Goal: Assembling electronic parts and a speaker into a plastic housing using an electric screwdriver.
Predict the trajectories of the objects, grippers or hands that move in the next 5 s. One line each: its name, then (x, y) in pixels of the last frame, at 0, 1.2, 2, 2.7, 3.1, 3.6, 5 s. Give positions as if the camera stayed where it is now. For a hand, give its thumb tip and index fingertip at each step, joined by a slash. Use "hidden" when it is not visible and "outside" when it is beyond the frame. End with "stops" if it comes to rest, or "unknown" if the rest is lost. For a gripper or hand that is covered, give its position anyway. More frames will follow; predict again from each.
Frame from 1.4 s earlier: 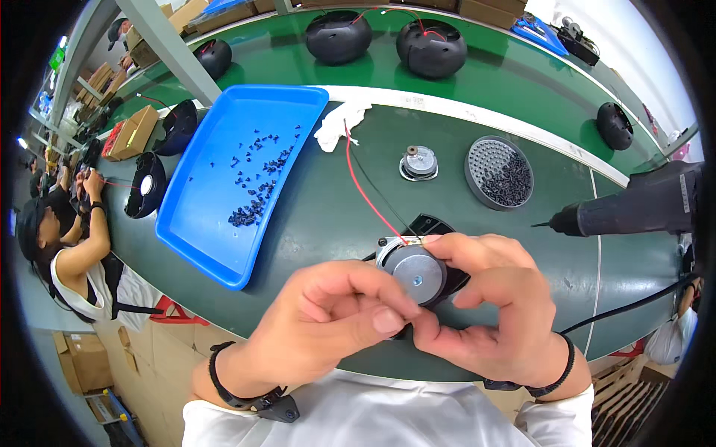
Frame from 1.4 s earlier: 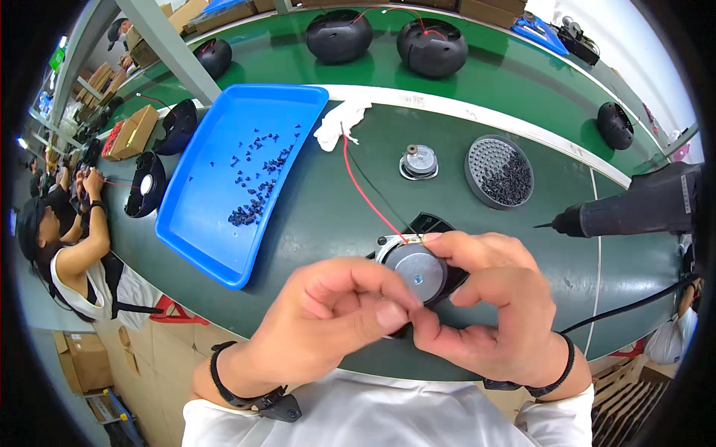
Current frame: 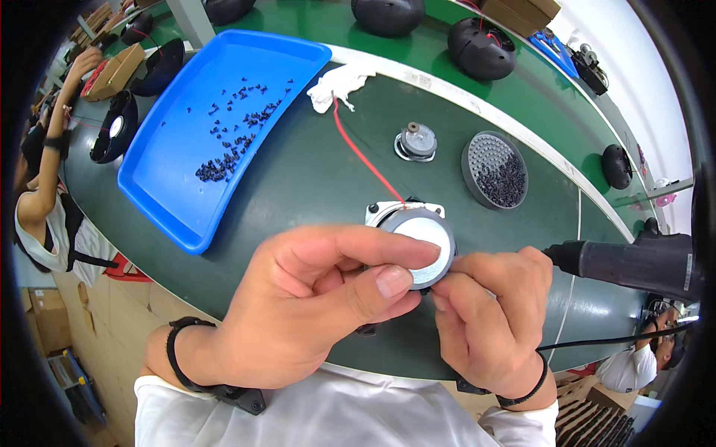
round metal speaker with red and black wires: (416, 244) (427, 232) (411, 247) (442, 244) (415, 278) (398, 276) (400, 276)
curved black plastic cover: (437, 248) (437, 248) (437, 248) (437, 248) (374, 263) (390, 252) (397, 256)
left hand: (388, 278)/(415, 250) (408, 278)/(427, 252) (378, 277)/(402, 252) (352, 376)/(313, 249) (376, 345)/(339, 229) (379, 341)/(380, 286) (379, 329)/(390, 279)
right hand: (441, 300)/(432, 283) (445, 291)/(450, 271) (458, 280)/(481, 242) (440, 302)/(503, 247) (423, 330)/(466, 285) (408, 313)/(436, 283) (413, 307)/(453, 288)

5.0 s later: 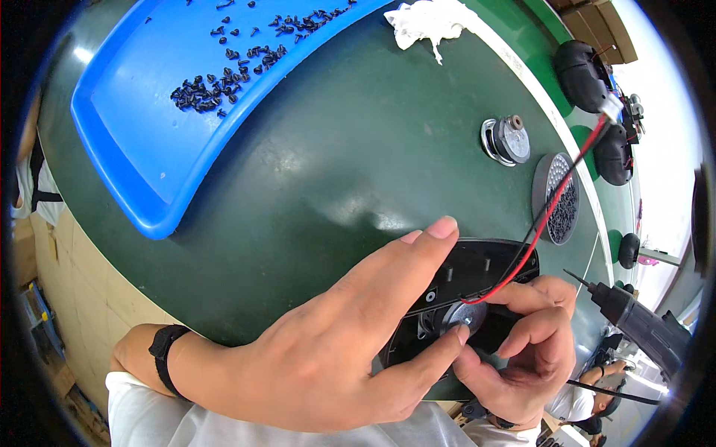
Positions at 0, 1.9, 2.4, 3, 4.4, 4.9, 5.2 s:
round metal speaker with red and black wires: (456, 318) (413, 219) (416, 255) (424, 243) (432, 231) (448, 220) (446, 224)
curved black plastic cover: (459, 293) (467, 212) (451, 241) (451, 228) (459, 215) (474, 208) (472, 207)
dark gray electric screwdriver: (640, 324) (628, 280) (607, 291) (570, 307) (570, 287) (578, 285) (567, 283)
left hand: (424, 379)/(455, 331) (382, 298)/(415, 237) (380, 306)/(435, 239) (392, 297)/(444, 225) (401, 284)/(447, 206) (421, 269)/(454, 192) (409, 261)/(448, 196)
right hand: (454, 349)/(512, 350) (680, 283)/(691, 261) unknown

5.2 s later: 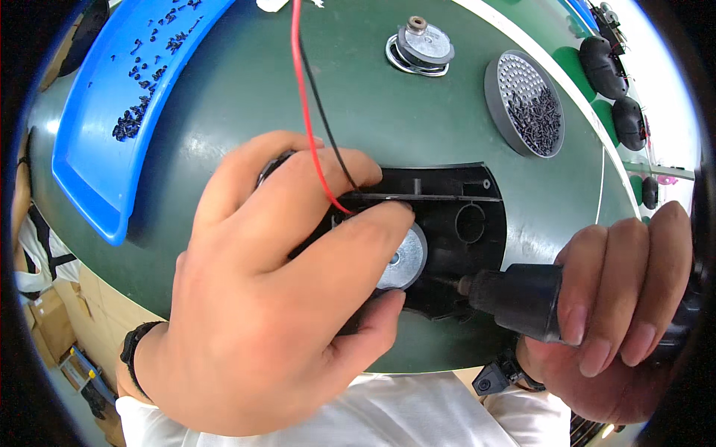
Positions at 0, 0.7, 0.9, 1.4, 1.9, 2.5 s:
round metal speaker with red and black wires: (398, 255) (403, 248) (402, 248) (410, 248) (419, 251) (420, 253)
curved black plastic cover: (425, 235) (427, 229) (428, 229) (435, 229) (441, 231) (440, 234)
left hand: (362, 302)/(393, 222) (361, 293)/(395, 210) (355, 295)/(393, 213) (359, 292)/(395, 210) (368, 288)/(410, 209) (368, 291)/(414, 213)
right hand: (641, 361)/(656, 304) (606, 302)/(651, 302) (611, 302)/(652, 304) (610, 297)/(661, 291) (623, 275)/(641, 307) (664, 312)/(656, 337)

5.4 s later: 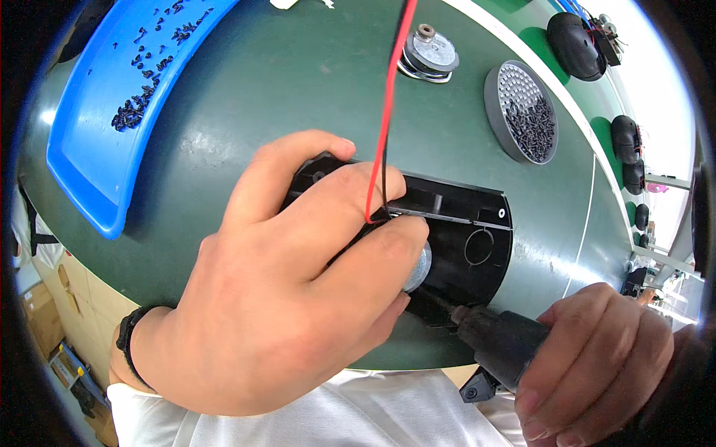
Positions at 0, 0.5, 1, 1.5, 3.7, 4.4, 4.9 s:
round metal speaker with red and black wires: (417, 266) (346, 253) (353, 259) (363, 263) hidden hidden hidden
curved black plastic cover: (436, 240) (364, 229) (372, 235) (379, 243) (421, 245) (407, 279) (403, 292)
dark gray electric screwdriver: (548, 367) (473, 374) (458, 367) (390, 390) (585, 369) (613, 398) (590, 390)
left hand: (352, 285)/(384, 225) (311, 280)/(329, 227) (311, 281)/(332, 231) (315, 292)/(329, 240) (382, 264)/(380, 245) (402, 271)/(410, 260) (402, 282)/(414, 265)
right hand: (653, 338)/(649, 345) (487, 444)/outside outside outside (575, 395)/(604, 322) (609, 416)/(627, 351) (625, 414)/(643, 365)

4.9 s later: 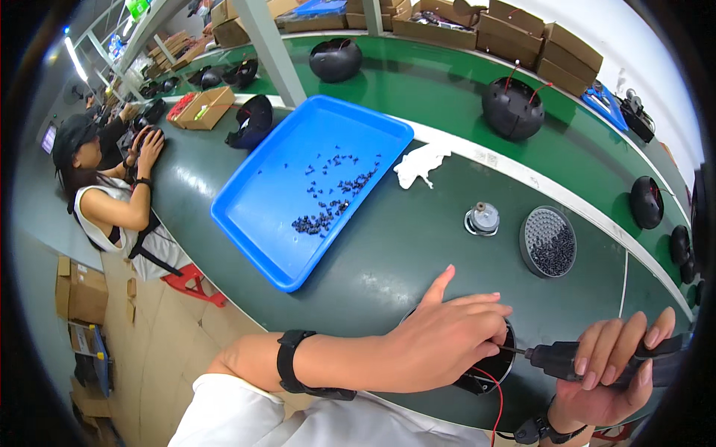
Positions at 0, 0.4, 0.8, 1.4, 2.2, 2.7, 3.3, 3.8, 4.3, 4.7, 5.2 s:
curved black plastic cover: (483, 360) (487, 358) (487, 360) (483, 355) (494, 348) (489, 343) (495, 333) (491, 342) (509, 354) (403, 250) (281, 120)
dark gray electric screwdriver: (610, 362) (580, 370) (571, 365) (566, 367) (542, 358) (480, 313) (504, 375) (525, 390) (579, 418) (646, 356) (648, 329)
left hand: (484, 352)/(492, 342) (467, 359)/(480, 353) (461, 360)/(481, 350) (432, 378)/(462, 343) (437, 366)/(463, 343) (436, 360)/(454, 341) (457, 357)/(462, 348) (458, 357)/(458, 348) (479, 359)/(485, 346) (401, 287)/(397, 231) (293, 129)/(271, 123)
right hand: (645, 359)/(648, 334) (638, 383)/(642, 356) (621, 343)/(610, 382) (591, 354)/(616, 370) (553, 341)/(563, 353) (488, 297)/(499, 280) (538, 418)/(556, 336) (541, 410)/(561, 372) (548, 415)/(572, 385) unknown

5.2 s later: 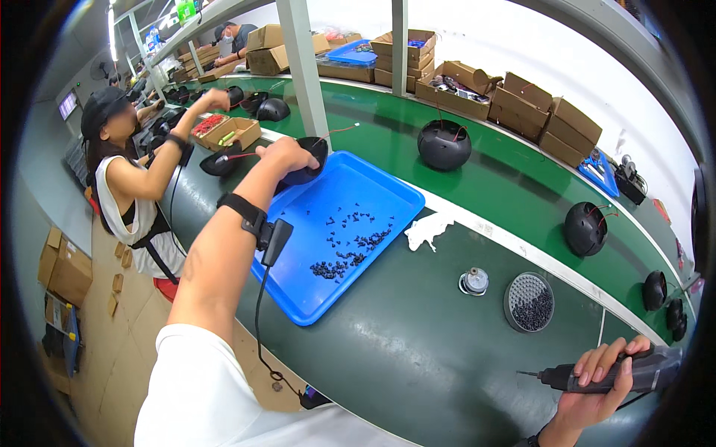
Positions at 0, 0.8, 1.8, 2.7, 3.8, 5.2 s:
curved black plastic cover: (304, 160) (304, 161) (290, 163) stops
dark gray electric screwdriver: (610, 374) (639, 359) (622, 357) (643, 337) (593, 250) (588, 256)
round black plastic housing: (444, 144) (444, 144) (444, 144) (483, 164) (426, 359) (450, 368)
left hand: (314, 170)/(293, 159) (300, 168)/(298, 140) (516, 377)/(523, 373) (508, 175)/(453, 150) (396, 389)/(452, 352) (419, 388)/(442, 351)
right hand: (628, 357)/(630, 345) (648, 351)/(640, 339) (669, 339)/(652, 329) (674, 329)/(658, 316) (582, 238)/(576, 223) (607, 238)/(593, 231)

